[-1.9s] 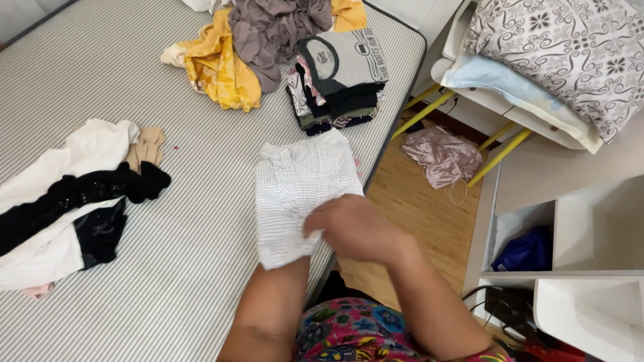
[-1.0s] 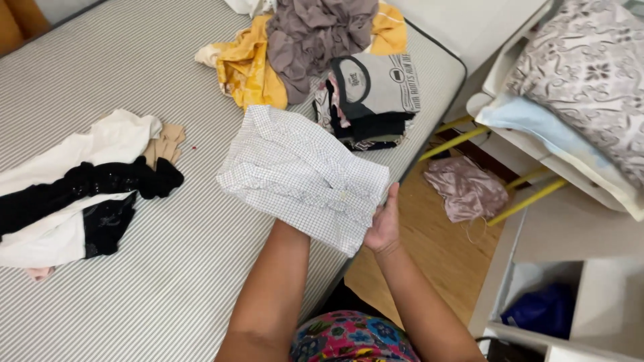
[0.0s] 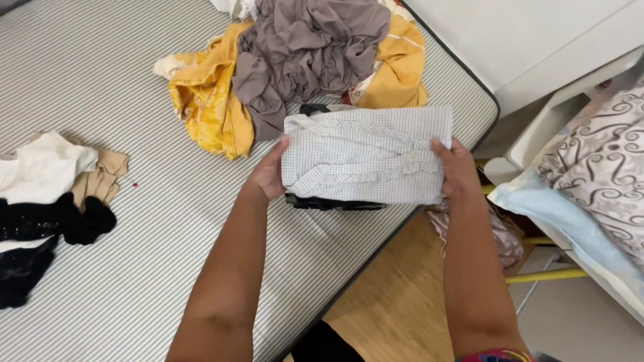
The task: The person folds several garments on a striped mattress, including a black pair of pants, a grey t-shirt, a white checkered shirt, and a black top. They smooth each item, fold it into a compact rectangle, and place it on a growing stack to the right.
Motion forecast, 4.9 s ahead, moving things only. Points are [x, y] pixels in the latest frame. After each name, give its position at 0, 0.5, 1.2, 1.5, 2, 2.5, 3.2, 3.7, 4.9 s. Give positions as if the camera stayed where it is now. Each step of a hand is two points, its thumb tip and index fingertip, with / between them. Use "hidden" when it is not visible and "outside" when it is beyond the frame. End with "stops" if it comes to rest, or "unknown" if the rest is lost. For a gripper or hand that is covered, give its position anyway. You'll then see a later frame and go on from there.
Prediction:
white checkered shirt: [366, 155] [345, 155] [347, 163] [344, 164] [343, 163] [338, 152] [338, 122] stops
left hand: [284, 137]/[305, 137] [294, 159]/[290, 155] [357, 159]/[346, 138] [348, 164]/[333, 142] [344, 165]/[329, 142] [326, 176]/[325, 152] [221, 274]/[210, 248] [148, 323]/[132, 299] [107, 281]/[95, 266]
right hand: [431, 144]/[427, 137] [401, 147]/[406, 139] [358, 159]/[368, 136] [350, 160]/[363, 139] [348, 159]/[361, 138] [331, 163]/[337, 141] [230, 268]/[219, 245] [158, 316]/[144, 293] [107, 279]/[92, 264]

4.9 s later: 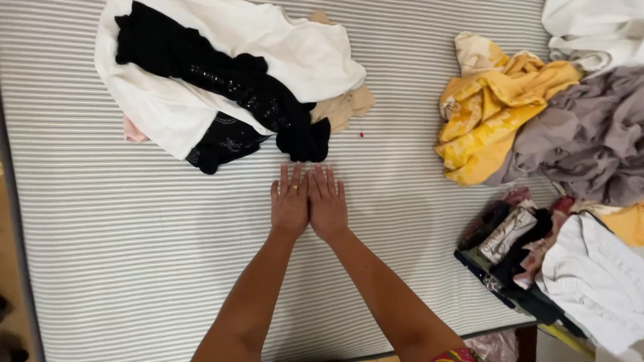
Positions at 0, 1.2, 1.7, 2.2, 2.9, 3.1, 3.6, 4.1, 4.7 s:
black printed top: [223, 77] [286, 163] [328, 251] [366, 334] outside outside outside outside outside
left hand: [306, 196]/[307, 172] [340, 307]/[352, 302] outside outside outside outside outside outside [418, 284]/[426, 270]
right hand: [311, 197]/[312, 173] [357, 281]/[357, 276] outside outside outside outside outside outside outside

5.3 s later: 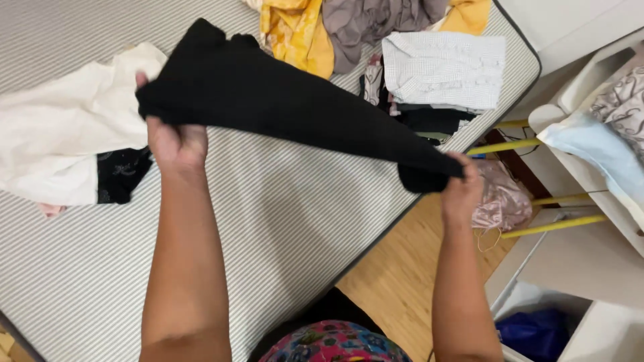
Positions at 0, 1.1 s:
black printed top: [292, 103] [284, 203]
left hand: [143, 97]/[148, 78] [168, 264]/[160, 270]
right hand: [454, 177]/[449, 159] [391, 248]/[382, 245]

